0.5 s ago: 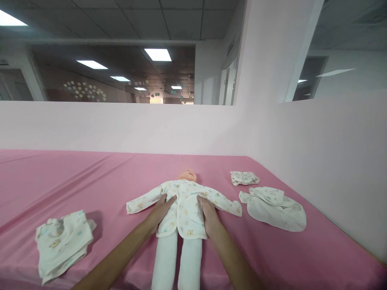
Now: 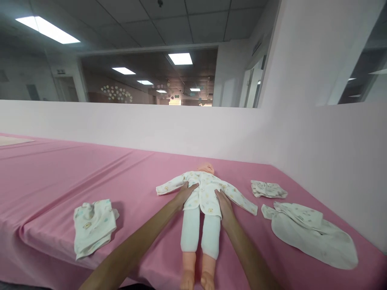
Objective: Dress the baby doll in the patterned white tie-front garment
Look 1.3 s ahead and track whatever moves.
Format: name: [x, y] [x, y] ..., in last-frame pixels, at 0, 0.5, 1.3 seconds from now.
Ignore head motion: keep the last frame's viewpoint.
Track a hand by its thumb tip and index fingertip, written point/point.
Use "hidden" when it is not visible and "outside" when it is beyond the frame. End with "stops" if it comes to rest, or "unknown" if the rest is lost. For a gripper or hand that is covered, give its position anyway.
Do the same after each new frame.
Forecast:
folded white patterned garment: [94, 226] [94, 226] [112, 231]
right hand: [215, 189]/[218, 187] [214, 192]/[218, 188] [213, 200]/[214, 192]

